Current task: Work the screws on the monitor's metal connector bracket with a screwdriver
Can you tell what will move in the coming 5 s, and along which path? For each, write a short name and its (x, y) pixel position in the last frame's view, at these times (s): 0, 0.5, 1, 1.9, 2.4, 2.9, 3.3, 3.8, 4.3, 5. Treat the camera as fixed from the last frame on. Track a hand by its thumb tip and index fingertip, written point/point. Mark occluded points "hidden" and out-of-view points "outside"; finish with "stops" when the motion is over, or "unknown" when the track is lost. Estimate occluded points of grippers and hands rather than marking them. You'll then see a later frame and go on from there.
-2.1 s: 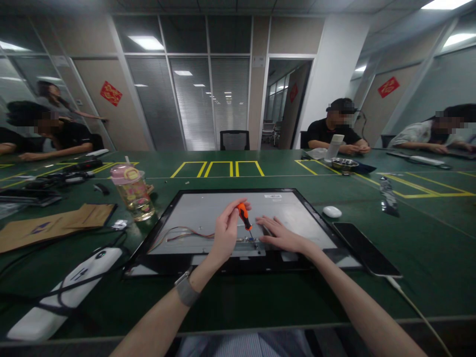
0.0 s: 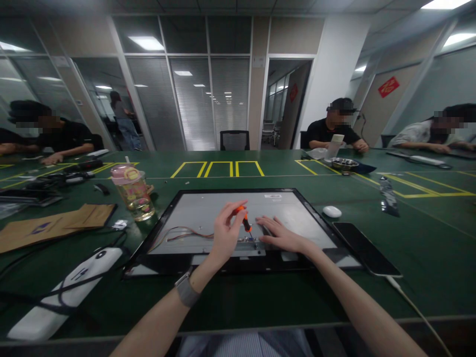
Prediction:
left hand: (244, 211)/(247, 203) (243, 211)/(244, 202) (242, 210)/(244, 201) (236, 209)/(246, 202) (242, 210)/(244, 206) (241, 209)/(245, 203) (237, 208)/(245, 207) (234, 208)/(243, 203) (235, 208)/(243, 201) (237, 209)/(245, 199)

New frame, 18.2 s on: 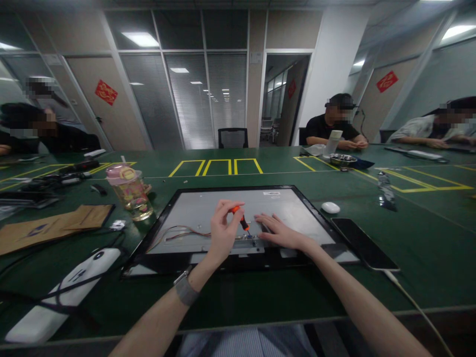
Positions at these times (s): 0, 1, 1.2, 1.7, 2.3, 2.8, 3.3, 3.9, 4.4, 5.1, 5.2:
left hand: (241, 210)/(244, 206) (232, 205)/(240, 199) (235, 206)/(242, 203) (236, 207)/(242, 203) (240, 209)/(242, 207) (233, 207)/(241, 198) (232, 206)/(241, 197) (234, 208)/(241, 196) (234, 206)/(241, 196) (237, 208)/(241, 198) (241, 210)/(243, 203)

